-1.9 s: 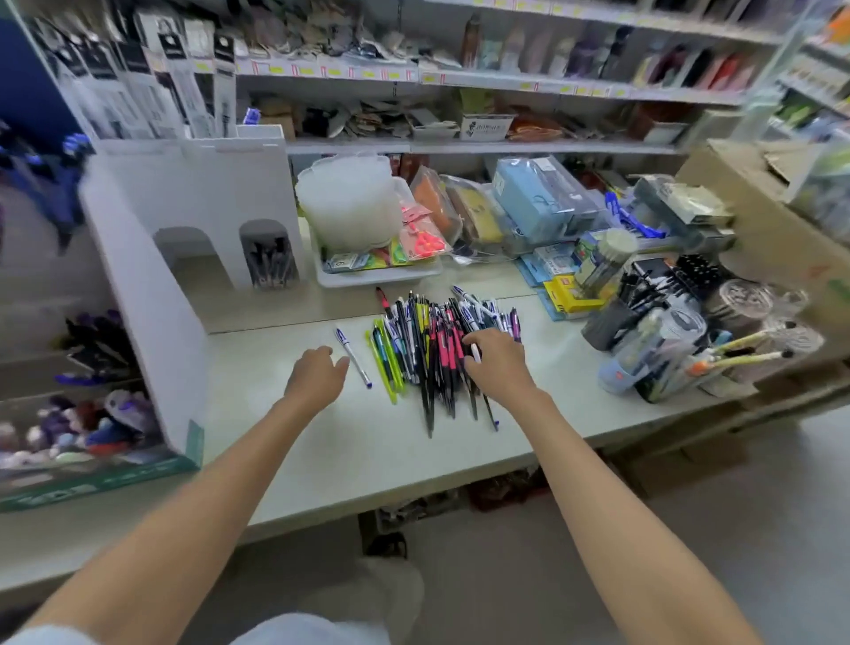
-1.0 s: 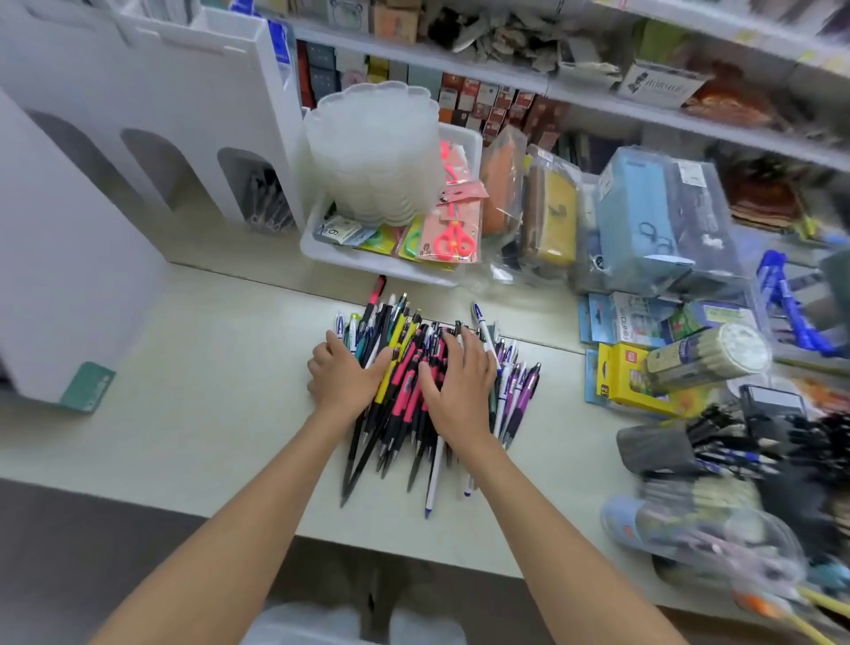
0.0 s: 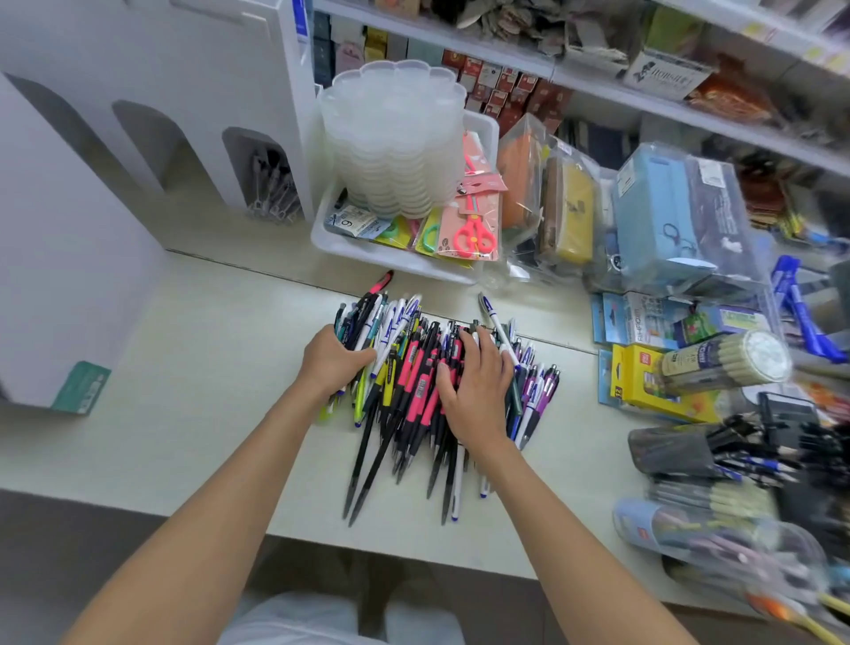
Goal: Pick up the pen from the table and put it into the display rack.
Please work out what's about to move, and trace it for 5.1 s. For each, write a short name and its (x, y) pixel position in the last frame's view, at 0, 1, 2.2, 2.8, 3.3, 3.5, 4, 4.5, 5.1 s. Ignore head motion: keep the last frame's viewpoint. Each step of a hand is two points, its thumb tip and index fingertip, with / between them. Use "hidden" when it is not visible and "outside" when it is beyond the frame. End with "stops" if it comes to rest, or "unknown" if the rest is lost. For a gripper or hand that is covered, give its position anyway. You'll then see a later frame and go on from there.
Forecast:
bunch of assorted pens: (352, 332) (299, 317) outside hidden hidden hidden hidden outside outside
white pen with blue clip: hidden (321, 292) outside outside outside outside outside outside outside
left hand: (374, 353)/(352, 349) (348, 348)/(343, 340) outside unknown
right hand: (446, 364)/(461, 336) (413, 263)/(407, 253) outside unknown

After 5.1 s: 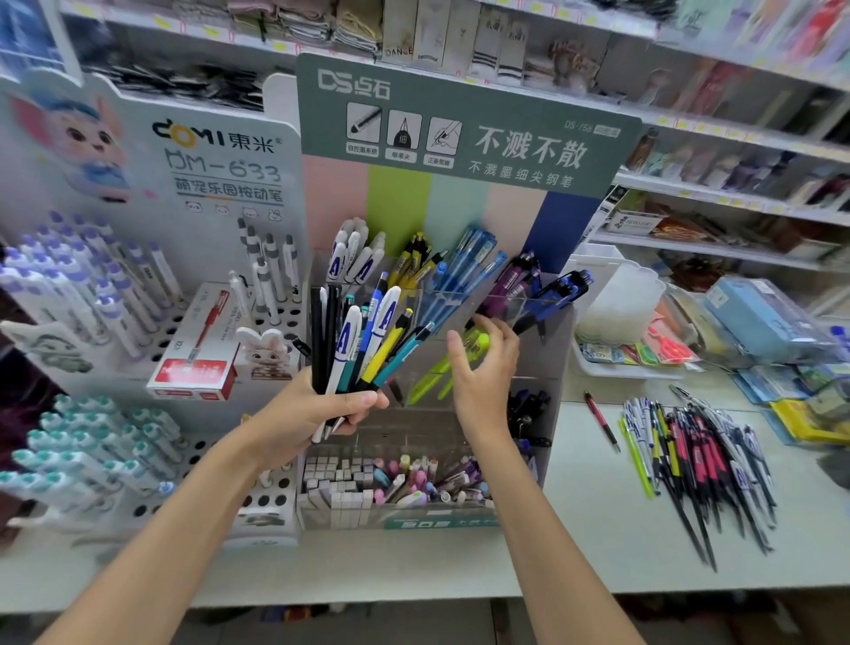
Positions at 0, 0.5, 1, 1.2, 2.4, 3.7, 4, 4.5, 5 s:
bunch of assorted pens: (349, 351) (364, 325) (333, 298) (314, 296) (243, 273) (350, 296) (378, 312) (390, 319) (408, 346)
white pen with blue clip: (379, 330) (403, 293) (375, 245) (393, 220) (385, 209) hidden (357, 265) stops
white pen with blue clip: (341, 359) (358, 332) (337, 300) (340, 295) (374, 221) hidden (326, 269) stops
teal and black pen: (398, 356) (411, 342) hidden hidden (273, 266) (497, 261) (473, 272) (559, 293) (504, 367)
teal and black pen: hidden hidden hidden hidden (266, 271) (364, 288) (409, 318) (571, 285) (504, 361)
blue and black pen: hidden hidden hidden (344, 254) (254, 237) hidden (410, 291) (411, 300) (427, 331)
yellow and black pen: (384, 350) (399, 331) (367, 317) (357, 301) (281, 264) (388, 291) (422, 320) (435, 318) (448, 353)
purple and black pen: hidden hidden hidden hidden (230, 273) (343, 285) (358, 294) (380, 308) (398, 339)
left hand: (381, 401)/(386, 397) (404, 382)/(403, 367) (380, 355)/(374, 343) (371, 351)/(365, 335) (290, 321)/(298, 320) (384, 341)/(392, 334) (419, 362)/(417, 354) (416, 358)/(430, 334) (428, 386)/(442, 369)
right hand: (453, 333)/(467, 322) (404, 276)/(405, 287) (324, 284)/(336, 260) (344, 256)/(359, 254) (384, 176)/(374, 192) (500, 207)/(479, 212) (420, 284)/(430, 270) (592, 257)/(598, 258) (510, 337)/(507, 331)

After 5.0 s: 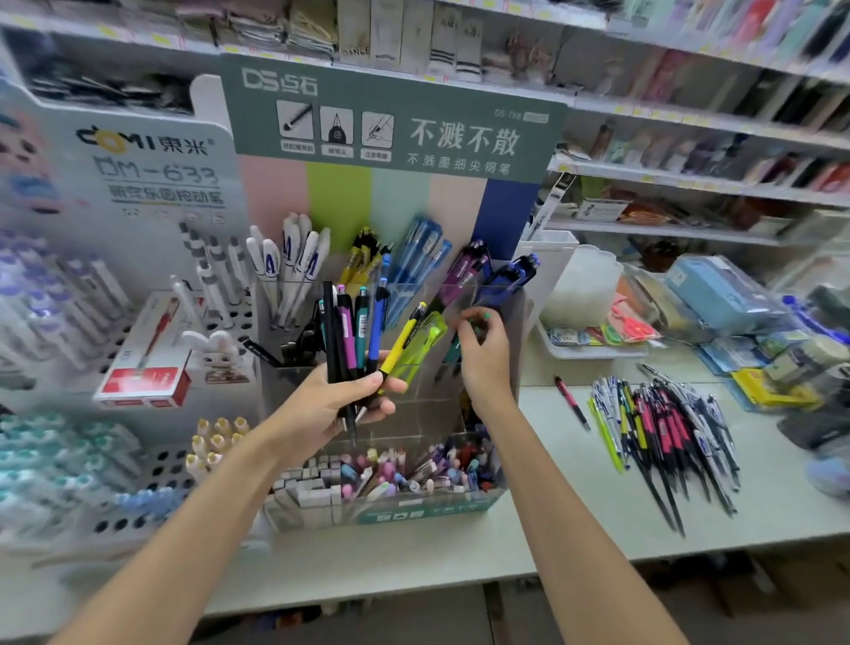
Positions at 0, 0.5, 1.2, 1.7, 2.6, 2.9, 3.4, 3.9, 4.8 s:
bunch of assorted pens: (359, 339) (386, 346) (386, 339) (398, 347) (355, 337) (363, 332) (367, 317) (345, 309) (395, 293)
slim teal pen: hidden (376, 314) (358, 327) (374, 300) (439, 354) (442, 355) (438, 363) hidden hidden
blue and black pen: (377, 323) (420, 353) (414, 348) (419, 362) (374, 321) (379, 319) (383, 307) (359, 313) (509, 283)
yellow and black pen: (400, 343) (431, 374) (426, 358) (432, 372) (387, 336) (392, 330) (401, 317) (386, 322) (434, 299)
purple and black pen: (348, 332) (390, 335) (394, 344) (400, 352) (357, 327) (361, 324) (369, 312) (354, 308) (407, 278)
white pen with blue clip: hidden hidden hidden hidden (324, 312) (330, 309) (337, 295) (326, 283) (375, 266)
left hand: (380, 376)/(396, 359) (411, 395)/(426, 376) (395, 378)/(407, 369) (400, 390)/(410, 387) (370, 368)/(385, 354) (375, 364)/(389, 349) (384, 353)/(401, 343) (369, 341)/(389, 342) (415, 321)/(428, 310)
right hand: (465, 324)/(462, 319) (402, 308)/(397, 309) (387, 300)/(378, 293) (383, 271)/(383, 272) (444, 341)/(450, 319) (425, 346)/(433, 317) (457, 299)/(458, 278) (363, 283)/(365, 275) (520, 241)/(523, 221)

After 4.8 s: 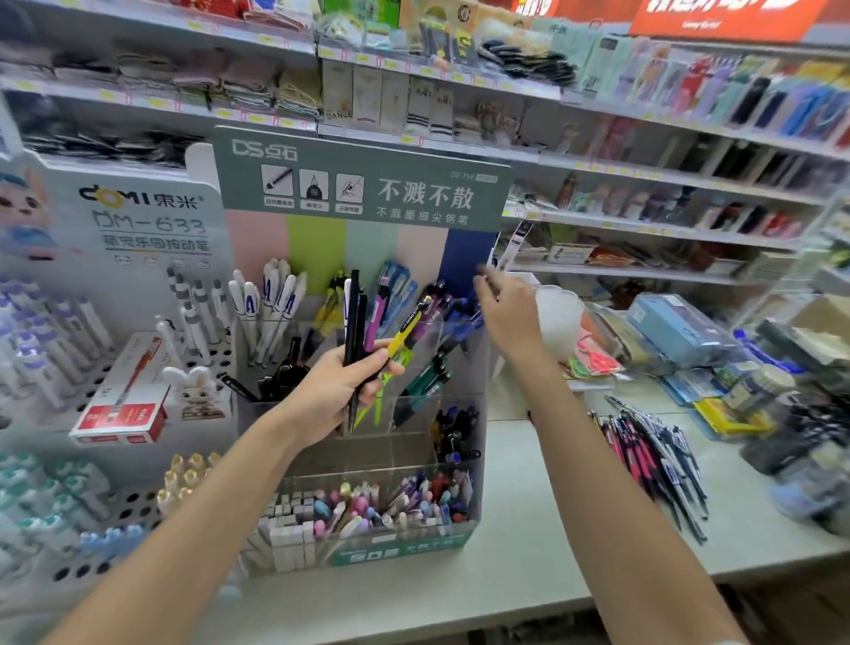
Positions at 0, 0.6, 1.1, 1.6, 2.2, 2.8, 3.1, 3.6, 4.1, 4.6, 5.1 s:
bunch of assorted pens: (367, 330) (339, 309) (253, 308) (280, 311) (356, 314) (264, 320) (185, 307) (253, 317) (270, 384) hidden hidden
yellow and black pen: (402, 335) (433, 274) (377, 267) (327, 297) (327, 297) (327, 297) (327, 297) (327, 297) (327, 297) (327, 297) hidden
purple and black pen: (376, 317) (350, 296) (266, 293) (298, 295) (446, 286) (432, 303) (426, 311) stops
white pen with blue clip: (348, 306) (324, 289) (235, 290) (267, 290) (347, 298) (318, 228) (279, 262) (280, 283) (280, 303) (280, 303) hidden
left hand: (385, 356)/(397, 345) (365, 325)/(380, 325) (275, 319)/(301, 325) (292, 324)/(328, 332) (368, 326)/(381, 337) (275, 329)/(296, 329) (187, 316)/(219, 314) (254, 331)/(285, 354) (152, 348)/(172, 343) (375, 345)/(376, 336) (570, 449)/(566, 446)
right hand: (480, 282)/(483, 265) (447, 254)/(456, 232) (399, 245)/(414, 226) (335, 273)/(336, 246) (454, 276)/(456, 257) (345, 200)/(345, 188) (278, 236)/(279, 222) (241, 285)/(247, 258) (265, 347)/(264, 349) (536, 382)/(531, 373) (683, 492)/(669, 474)

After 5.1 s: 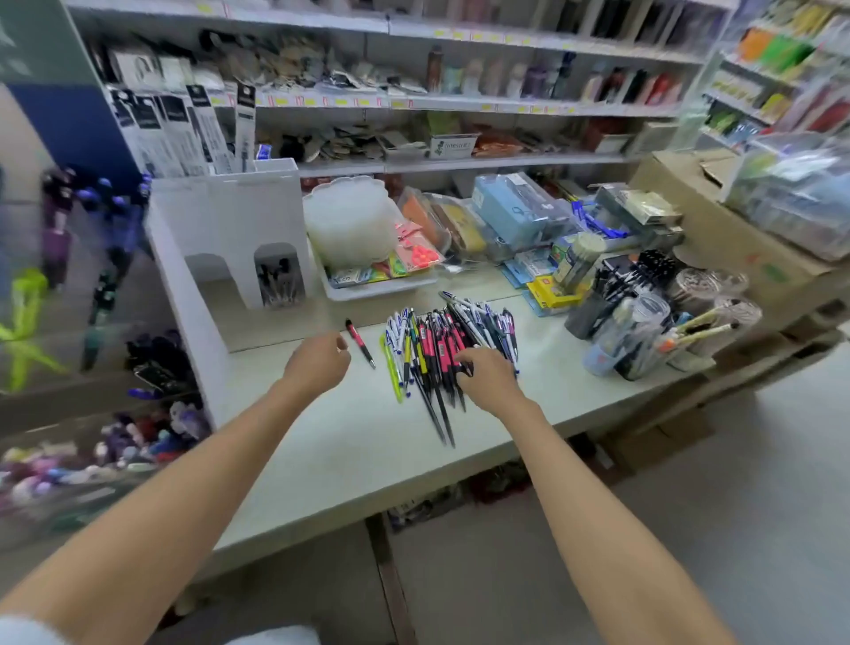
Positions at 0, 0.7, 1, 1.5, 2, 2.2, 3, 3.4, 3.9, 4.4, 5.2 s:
bunch of assorted pens: (404, 352) (404, 352) (406, 345) (408, 357) (406, 346) (411, 343) (386, 337) (394, 329) (367, 261) (321, 290) outside
left hand: (339, 354)/(343, 351) (381, 355)/(366, 359) (432, 335)/(378, 344) (443, 385)/(386, 348) (429, 334)/(376, 345) (443, 339)/(385, 344) (394, 330)/(389, 329) (419, 313)/(406, 313) (393, 258)/(381, 255) (351, 293)/(343, 288) outside
right hand: (461, 375)/(453, 359) (480, 319)/(469, 312) (456, 319)/(455, 304) (459, 320)/(456, 309) (459, 324)/(458, 312) (459, 321)/(458, 311) (449, 303)/(448, 291) (374, 278)/(375, 299) (401, 279)/(367, 294) (291, 263)/(281, 208) outside

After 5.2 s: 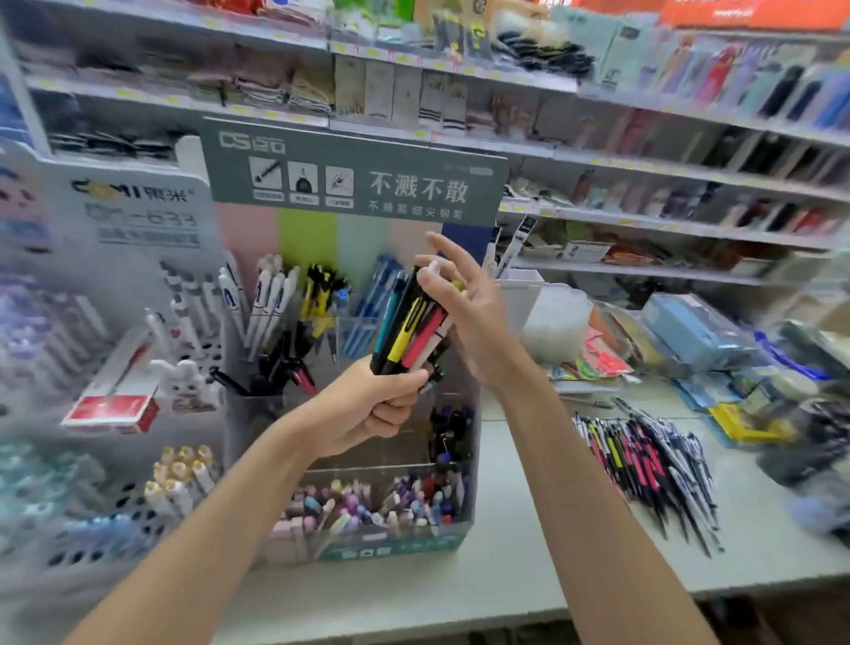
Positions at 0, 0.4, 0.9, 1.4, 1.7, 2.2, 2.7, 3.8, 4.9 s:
bunch of assorted pens: (409, 332) (341, 323) (299, 318) (282, 349) (246, 340) (202, 327) (151, 306) (153, 291) (279, 329)
white pen with blue clip: (433, 343) (383, 322) (372, 301) (332, 302) (291, 252) (312, 234) (286, 246) (231, 311) hidden
white pen with blue clip: hidden (350, 264) (307, 267) (283, 302) (260, 283) (275, 224) (274, 243) (217, 298) hidden
lime green pen: hidden (375, 308) (336, 301) (317, 364) (270, 364) (225, 329) (177, 288) (192, 299) (355, 387)
left hand: (433, 380)/(406, 384) (367, 360)/(381, 365) (327, 349)/(339, 359) (305, 395)/(332, 391) (261, 384)/(272, 388) (225, 367)/(218, 380) (180, 332)/(205, 327) (186, 314)/(222, 318) (300, 356)/(332, 350)
right hand: (413, 277)/(416, 243) (394, 280)/(390, 259) (395, 273)/(388, 270) (292, 287)/(277, 284) (265, 254)/(253, 263) (326, 190)/(301, 197) (287, 219)/(289, 206) (215, 256)/(226, 224) (338, 298)/(344, 271)

